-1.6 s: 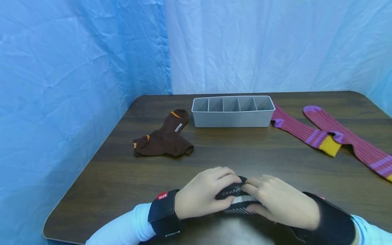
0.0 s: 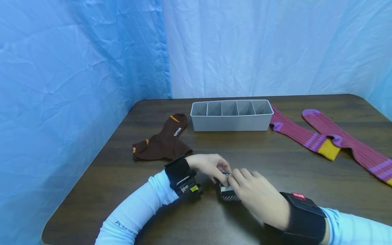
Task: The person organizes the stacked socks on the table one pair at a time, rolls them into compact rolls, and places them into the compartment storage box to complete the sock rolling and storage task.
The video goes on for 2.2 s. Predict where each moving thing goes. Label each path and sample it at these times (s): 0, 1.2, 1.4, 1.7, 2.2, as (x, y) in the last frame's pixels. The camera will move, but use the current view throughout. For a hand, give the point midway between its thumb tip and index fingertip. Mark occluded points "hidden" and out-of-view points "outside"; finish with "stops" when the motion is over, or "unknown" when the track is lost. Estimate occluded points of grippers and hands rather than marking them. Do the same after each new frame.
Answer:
black patterned socks: (228, 188) (231, 178) (230, 177) (228, 176) (226, 173)
right hand: (233, 184) (235, 181) (235, 179) (234, 175) (232, 175)

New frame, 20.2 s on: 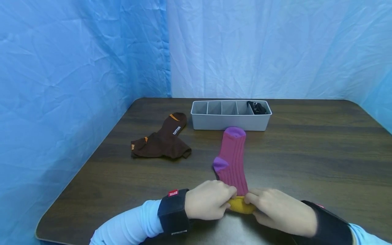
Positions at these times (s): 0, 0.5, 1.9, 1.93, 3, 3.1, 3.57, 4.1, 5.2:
pink sock with yellow cuff: (232, 171) (234, 178) (234, 174) (234, 174) (235, 173) (234, 173) (234, 172) (235, 172) (236, 185)
left hand: (228, 204) (226, 206) (224, 199) (224, 199) (231, 198) (230, 198) (226, 194) (225, 191) (229, 197)
right hand: (248, 211) (242, 214) (235, 203) (235, 203) (235, 195) (235, 194) (234, 189) (234, 196) (237, 205)

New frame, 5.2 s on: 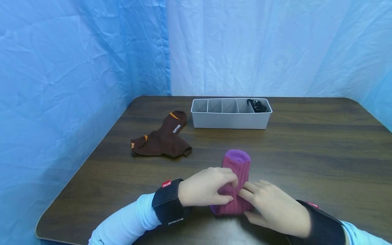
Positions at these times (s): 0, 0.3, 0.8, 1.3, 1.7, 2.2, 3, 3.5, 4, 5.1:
pink sock with yellow cuff: (237, 184) (236, 179) (235, 188) (237, 193) (238, 192) (242, 187) (241, 190) (243, 188) (242, 190) (237, 204)
left hand: (231, 195) (229, 201) (231, 200) (231, 202) (236, 196) (236, 200) (238, 186) (238, 191) (229, 194) (229, 193)
right hand: (238, 204) (238, 199) (241, 195) (243, 204) (244, 201) (244, 196) (245, 197) (244, 196) (241, 196) (239, 202)

